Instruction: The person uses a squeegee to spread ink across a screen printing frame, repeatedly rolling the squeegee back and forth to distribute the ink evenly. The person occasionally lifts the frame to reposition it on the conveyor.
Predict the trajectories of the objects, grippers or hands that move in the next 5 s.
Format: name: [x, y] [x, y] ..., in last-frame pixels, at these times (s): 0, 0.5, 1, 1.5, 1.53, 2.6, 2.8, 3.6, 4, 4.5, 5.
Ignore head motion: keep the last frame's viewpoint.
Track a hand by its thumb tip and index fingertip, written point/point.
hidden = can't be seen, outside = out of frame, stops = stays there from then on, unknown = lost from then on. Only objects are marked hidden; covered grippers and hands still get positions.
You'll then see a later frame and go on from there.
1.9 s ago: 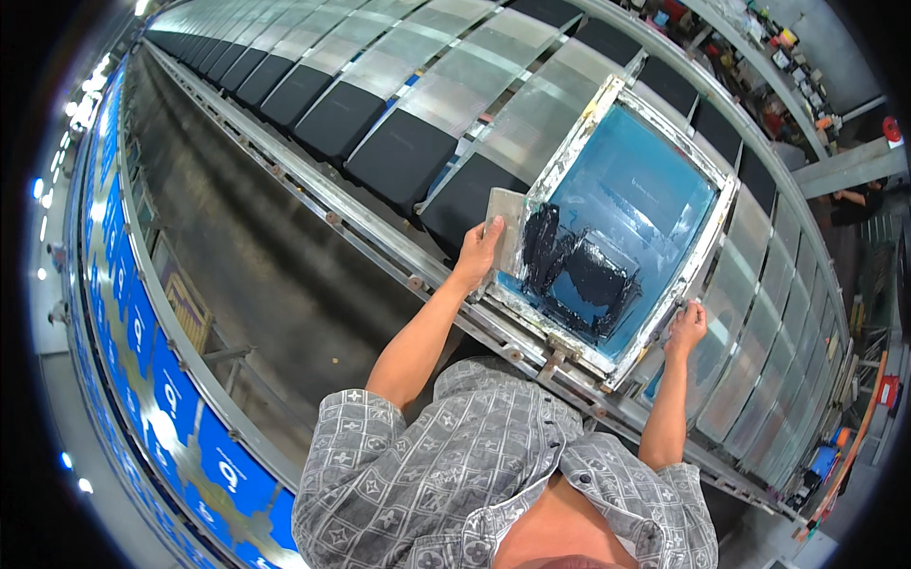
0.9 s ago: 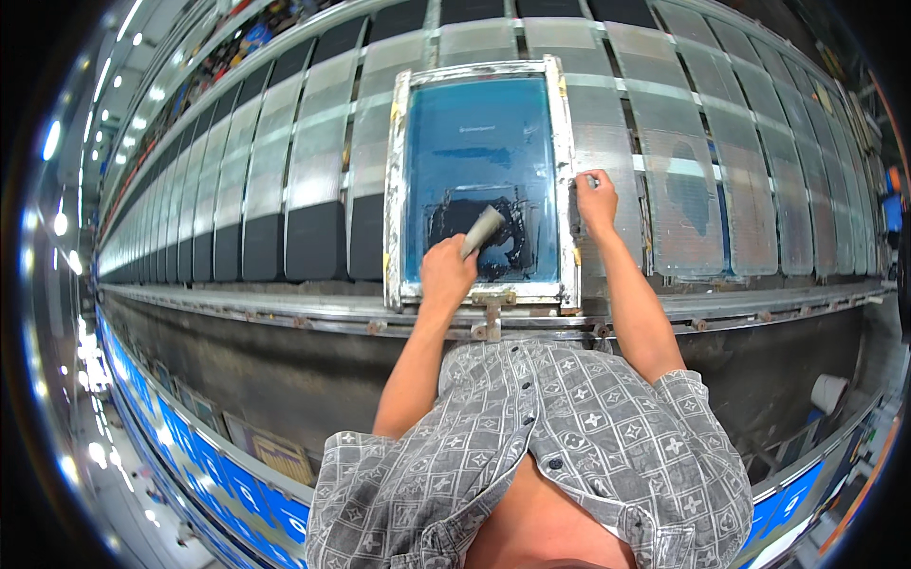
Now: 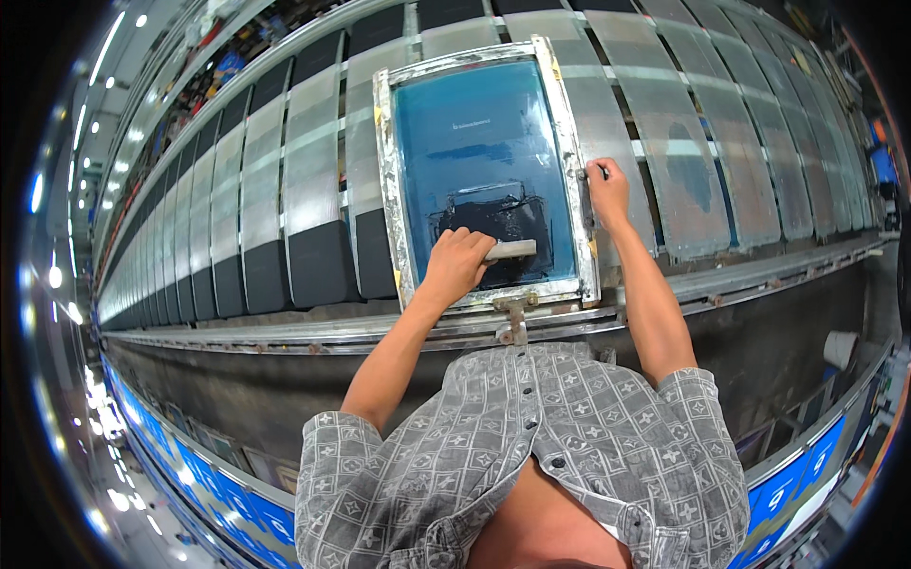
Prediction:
white-framed blue printing screen: [481, 174] [486, 184] [485, 181] [485, 181] [485, 181] [485, 181] [485, 181] [399, 196] [394, 203] [378, 200] [378, 200]
gray squeegee: [504, 252] [500, 226] [500, 252] [497, 235] [500, 249] [502, 264] [502, 243] [402, 279] [399, 273] [392, 246] [392, 211]
left hand: [489, 261]/[490, 247] [485, 240]/[480, 228] [484, 256]/[486, 246] [485, 244]/[482, 232] [487, 259]/[485, 247] [490, 270]/[486, 259] [485, 257]/[480, 243] [386, 292]/[393, 274] [387, 285]/[382, 271] [385, 259]/[379, 249] [386, 233]/[380, 221]
right hand: [589, 165]/[592, 166] [558, 165]/[566, 155] [518, 244]/[521, 236] [514, 236]/[518, 228] [517, 252]/[521, 243] [518, 264]/[518, 249] [546, 202]/[558, 187] [499, 174]/[508, 184] [483, 176]/[496, 182] [407, 252]/[409, 240] [406, 225]/[410, 215]

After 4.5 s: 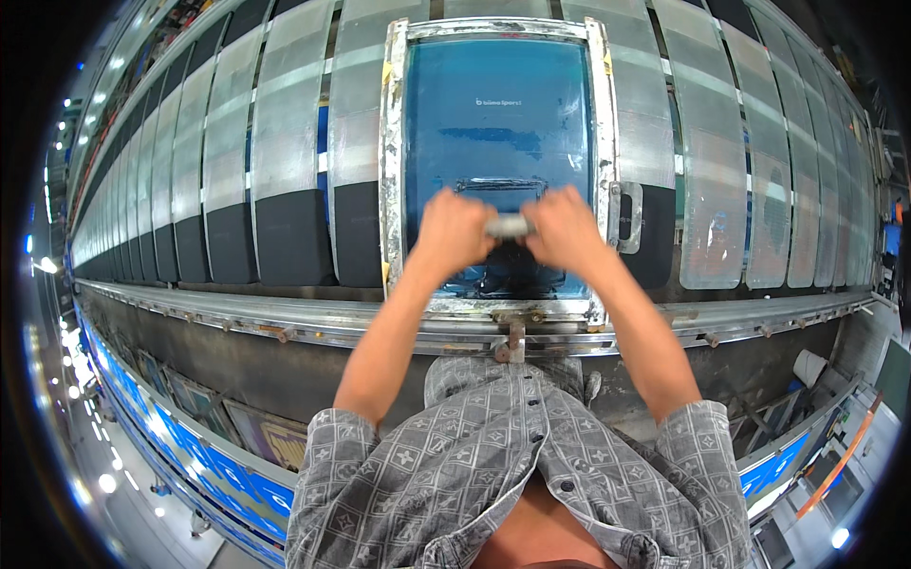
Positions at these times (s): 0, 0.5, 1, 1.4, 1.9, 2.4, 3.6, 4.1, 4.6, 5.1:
white-framed blue printing screen: [498, 164] [498, 164] [498, 164] [498, 164] [489, 164] [387, 165] [364, 170] [364, 170] [364, 170] [386, 168]
gray squeegee: [508, 226] [512, 180] [518, 156] [518, 250] [492, 292] [390, 270] [384, 226] [384, 176] [386, 253] [378, 185]
left hand: [494, 241]/[488, 227] [498, 207]/[490, 189] [502, 180]/[495, 163] [496, 263]/[492, 244] [455, 300]/[480, 279] [368, 282]/[371, 266] [373, 237]/[366, 225] [370, 195]/[366, 181] [373, 255]/[369, 246] [366, 204]/[364, 188]
right hand: [528, 238]/[534, 225] [530, 203]/[536, 191] [532, 178]/[539, 168] [563, 232]/[576, 208] [621, 164]/[623, 177] [508, 160]/[516, 172] [397, 236]/[403, 221] [396, 193]/[401, 180] [396, 261]/[401, 243] [504, 164]/[517, 168]

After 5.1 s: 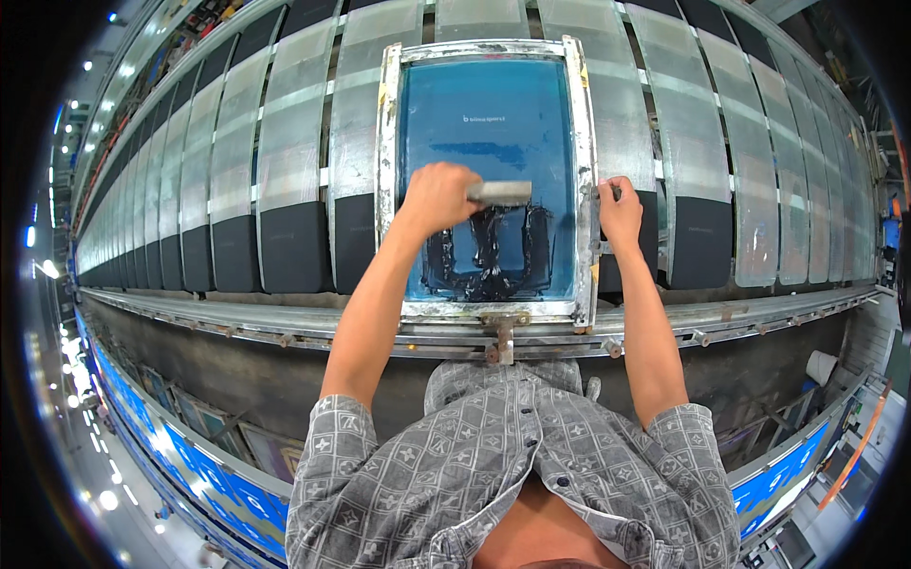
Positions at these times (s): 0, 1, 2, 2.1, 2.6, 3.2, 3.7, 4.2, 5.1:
white-framed blue printing screen: [487, 178] [386, 182] [375, 183] [375, 183] [375, 183] [375, 183] [352, 183] [311, 193] [290, 195]
gray squeegee: [497, 192] [385, 255] [383, 195] [383, 248] [383, 175] [381, 227] [348, 290] [300, 274] [295, 218]
left hand: [483, 209]/[481, 194] [369, 267]/[367, 254] [371, 212]/[366, 204] [369, 254]/[365, 247] [370, 190]/[371, 176] [363, 240]/[358, 228] [330, 298]/[337, 285] [288, 284]/[288, 272] [285, 231]/[281, 223]
right hand: [606, 181]/[612, 186] [487, 173]/[502, 175] [395, 211]/[397, 199] [398, 257]/[398, 244] [393, 187]/[398, 175] [444, 197]/[465, 180] [457, 167]/[469, 175] [383, 178]/[397, 184] [301, 230]/[305, 219]

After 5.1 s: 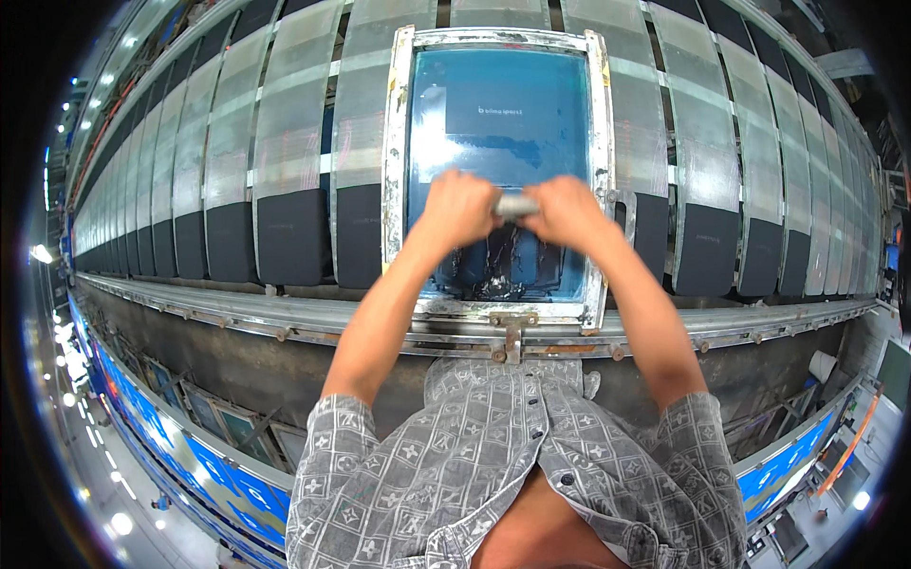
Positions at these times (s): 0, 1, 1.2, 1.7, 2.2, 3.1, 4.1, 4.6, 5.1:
white-framed blue printing screen: [498, 174] [498, 174] [498, 174] [497, 172] [388, 171] [372, 177] [372, 177] [372, 177] [388, 173]
gray squeegee: [514, 206] [512, 187] [512, 277] [507, 230] [383, 271] [381, 260] [384, 178] [386, 269] [367, 269]
left hand: [494, 221]/[487, 209] [497, 206]/[490, 197] [497, 283]/[490, 272] [478, 244]/[498, 227] [371, 285]/[370, 268] [370, 262]/[366, 251] [372, 198]/[368, 184] [371, 272]/[369, 261] [347, 279]/[360, 261]
right hand: [525, 222]/[531, 209] [526, 209]/[529, 196] [521, 292]/[525, 268] [623, 179]/[625, 188] [506, 171]/[511, 180] [399, 262]/[400, 251] [399, 195]/[404, 182] [391, 276]/[402, 248] [500, 164]/[507, 177]

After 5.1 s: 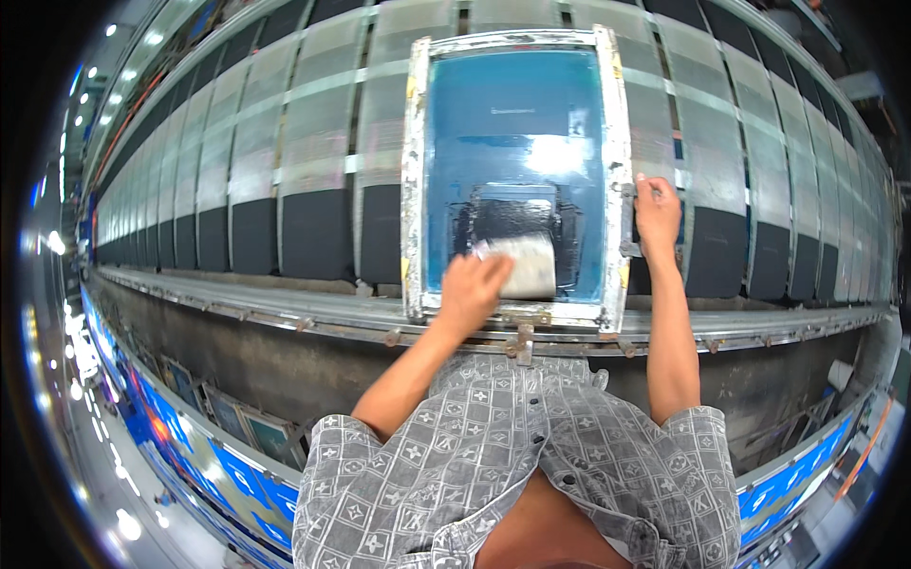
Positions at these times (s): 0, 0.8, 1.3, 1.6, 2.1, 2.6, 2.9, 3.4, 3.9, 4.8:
white-framed blue printing screen: [515, 174] [406, 176] [404, 175] [404, 175] [404, 175] [404, 175] [404, 175] [373, 172] [329, 178] [310, 181]
gray squeegee: [515, 267] [403, 239] [403, 271] [409, 173] [405, 226] [409, 226] [407, 224] [371, 285] [315, 251] [310, 238]
left hand: [487, 277]/[511, 259] [391, 249]/[387, 236] [393, 272]/[391, 261] [398, 193]/[392, 181] [395, 238]/[389, 225] [398, 239]/[394, 229] [390, 233]/[387, 222] [351, 297]/[361, 277] [304, 267]/[309, 248] [302, 245]/[303, 234]
right hand: [638, 179]/[637, 191] [489, 169]/[505, 166] [418, 274]/[422, 260] [418, 192]/[426, 181] [417, 236]/[423, 223] [418, 241]/[425, 227] [484, 191]/[502, 178] [491, 165]/[500, 175] [408, 170]/[419, 177] [319, 244]/[322, 233]

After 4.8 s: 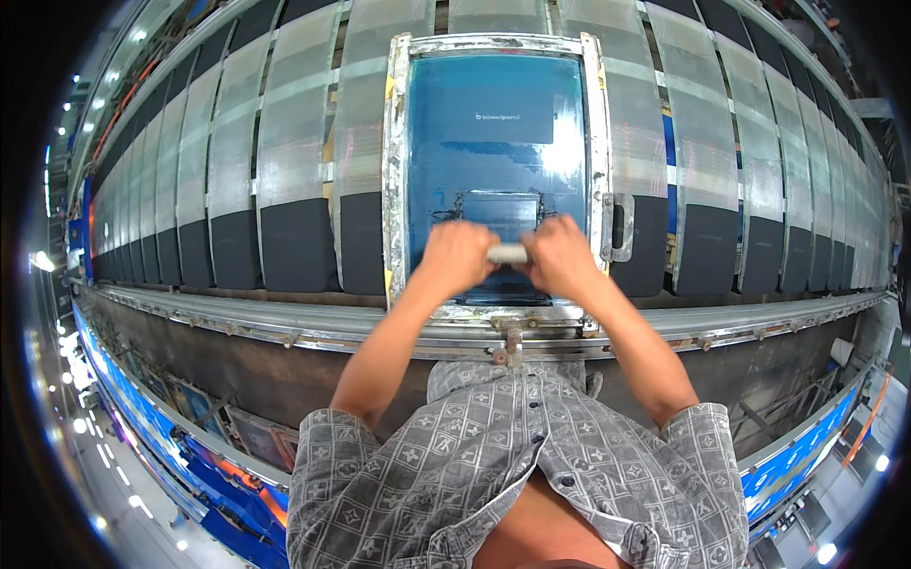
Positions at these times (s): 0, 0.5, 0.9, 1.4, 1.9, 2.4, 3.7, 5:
white-framed blue printing screen: [497, 178] [497, 178] [497, 178] [497, 178] [464, 178] [387, 177] [376, 184] [350, 190]
gray squeegee: [507, 253] [507, 280] [507, 181] [513, 221] [469, 297] [381, 274] [390, 273] [362, 302]
left hand: [492, 262]/[492, 247] [495, 286]/[493, 272] [496, 199]/[493, 181] [495, 235]/[491, 222] [443, 311]/[458, 288] [367, 286]/[371, 271] [382, 280]/[376, 268] [343, 315]/[351, 293]
right hand: [522, 260]/[530, 247] [521, 285]/[529, 273] [518, 197]/[528, 182] [607, 203]/[615, 190] [597, 178]/[601, 187] [496, 175]/[505, 184] [402, 275]/[406, 267] [468, 178]/[479, 186]

